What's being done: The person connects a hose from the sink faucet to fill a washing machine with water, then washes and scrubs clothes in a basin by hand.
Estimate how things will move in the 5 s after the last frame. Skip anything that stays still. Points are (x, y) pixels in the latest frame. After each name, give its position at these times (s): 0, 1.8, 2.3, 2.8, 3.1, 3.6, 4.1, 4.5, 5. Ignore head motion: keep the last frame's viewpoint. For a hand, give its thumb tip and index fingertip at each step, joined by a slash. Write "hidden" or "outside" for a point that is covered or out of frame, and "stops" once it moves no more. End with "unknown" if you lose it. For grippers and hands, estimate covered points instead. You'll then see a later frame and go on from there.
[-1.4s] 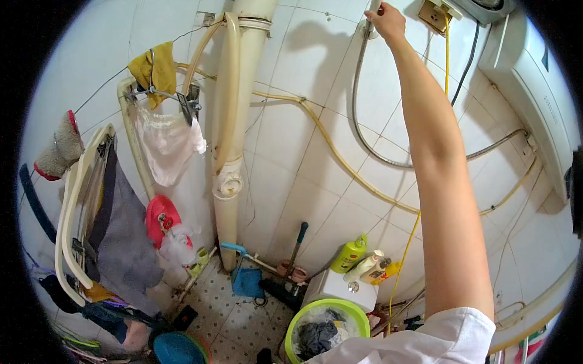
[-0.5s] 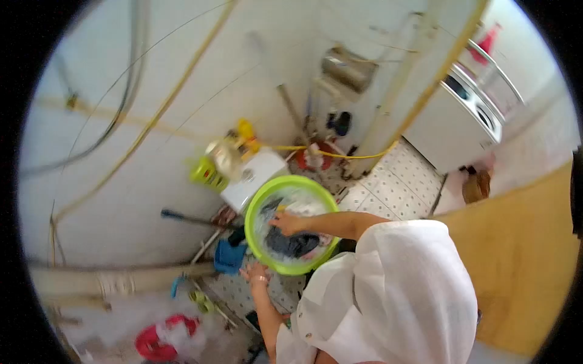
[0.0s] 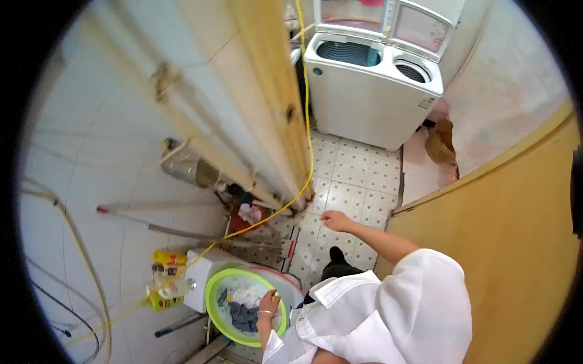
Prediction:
beige rubber hose: (302, 33) (389, 27) (386, 30) (386, 30) (389, 27) outside outside outside outside
small pink spin tub lid: (424, 25) (424, 25) (424, 25) (424, 39) (419, 45) (420, 39) (416, 25) stops
large translucent wash tub lid: (353, 14) (361, 4) (361, 8) (360, 12) (350, 9) stops
left hand: (279, 296)/(274, 290) outside unknown
right hand: (324, 223)/(322, 220) (382, 36)/(383, 33) unknown

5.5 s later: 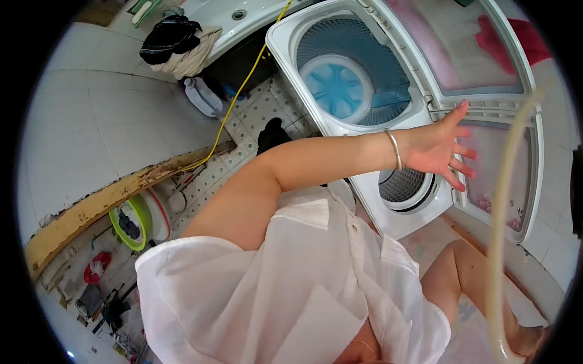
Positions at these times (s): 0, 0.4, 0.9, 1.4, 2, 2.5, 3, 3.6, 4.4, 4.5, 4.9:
beige rubber hose: (498, 214) (396, 175) (276, 74) (226, 17) (240, 18) (228, 14) (235, 12) (240, 12) (252, 30) (252, 35) (248, 45)
left hand: (461, 97)/(473, 137) (323, 46)/(331, 49) (224, 23)/(227, 25) outside outside/(213, 0) outside outside outside outside outside outside
right hand: (547, 220)/(551, 190) (523, 155)/(504, 115) (359, 82)/(363, 84) (233, 24)/(238, 19) outside outside outside outside (324, 59)/(326, 49) (325, 61)/(328, 52) (319, 74)/(323, 65)

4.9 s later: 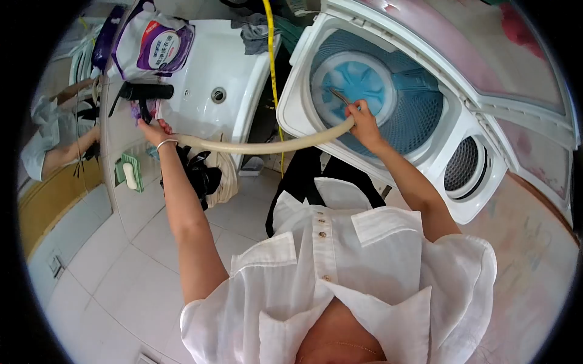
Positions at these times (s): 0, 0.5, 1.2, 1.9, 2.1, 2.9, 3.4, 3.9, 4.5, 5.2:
beige rubber hose: (269, 147) (292, 145) (318, 151) (305, 162) (299, 166) (289, 177) (295, 168) (291, 175) (288, 171) (292, 168)
right hand: (350, 124)/(349, 114) (365, 111)/(367, 104) (395, 159)/(399, 148) (386, 164)/(387, 153) (380, 162)/(381, 151) (364, 159)/(363, 147) (376, 157)/(375, 147) (369, 153)/(365, 141) (366, 138)/(364, 127) (377, 146)/(374, 134)

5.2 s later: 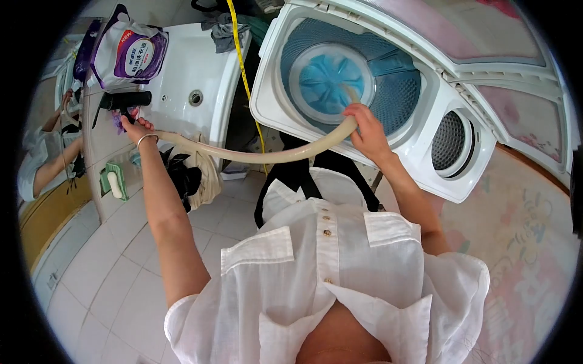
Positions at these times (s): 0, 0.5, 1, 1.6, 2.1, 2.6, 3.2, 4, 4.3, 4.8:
beige rubber hose: (269, 157) (276, 150) (276, 146) (282, 130) (280, 133) (262, 163) (276, 142) (268, 159) (279, 139) (274, 144)
right hand: (355, 125)/(349, 113) (362, 137)/(361, 126) (363, 131)/(363, 122) (368, 103)/(365, 93) (359, 94)/(353, 83) (346, 131)/(337, 122) (357, 108)/(347, 97) (346, 120)/(336, 110) (367, 119)/(359, 107) (363, 119)/(354, 108)

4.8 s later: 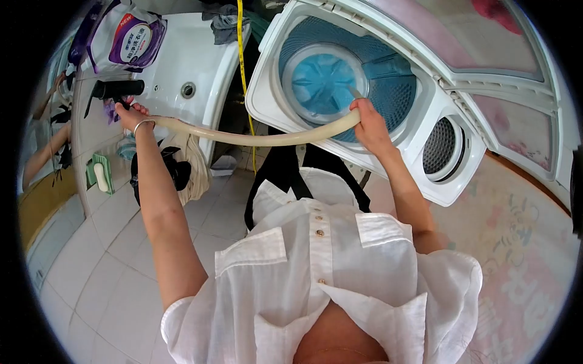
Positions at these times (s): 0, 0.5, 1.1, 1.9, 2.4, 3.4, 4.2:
beige rubber hose: (269, 140) (263, 141) (261, 137) (259, 150) (259, 146) (271, 142) (262, 150)
right hand: (359, 120)/(351, 108) (355, 120)/(349, 109) (352, 109)/(345, 99) (336, 115)/(329, 107) (339, 123)/(334, 114) (357, 126)/(355, 116) (336, 117)/(337, 108)

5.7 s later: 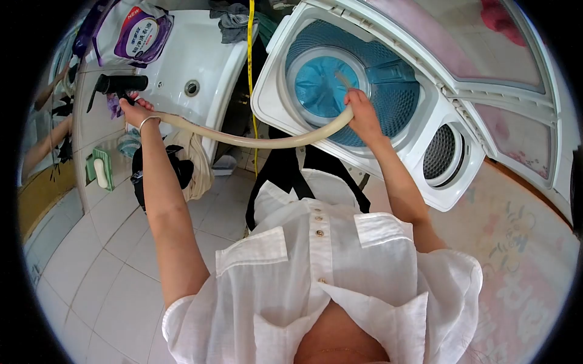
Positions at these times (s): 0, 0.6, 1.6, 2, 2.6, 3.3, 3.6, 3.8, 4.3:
beige rubber hose: (269, 144) (267, 148) (279, 147) (299, 133) (293, 147) (275, 147) (306, 142) (313, 140) (285, 185)
right hand: (348, 111)/(348, 102) (345, 110)/(345, 101) (357, 108)/(358, 99) (391, 114)/(395, 104) (373, 110)/(374, 103) (344, 93)/(339, 85) (391, 127)/(392, 117) (399, 139)/(400, 129) (368, 184)/(370, 176)

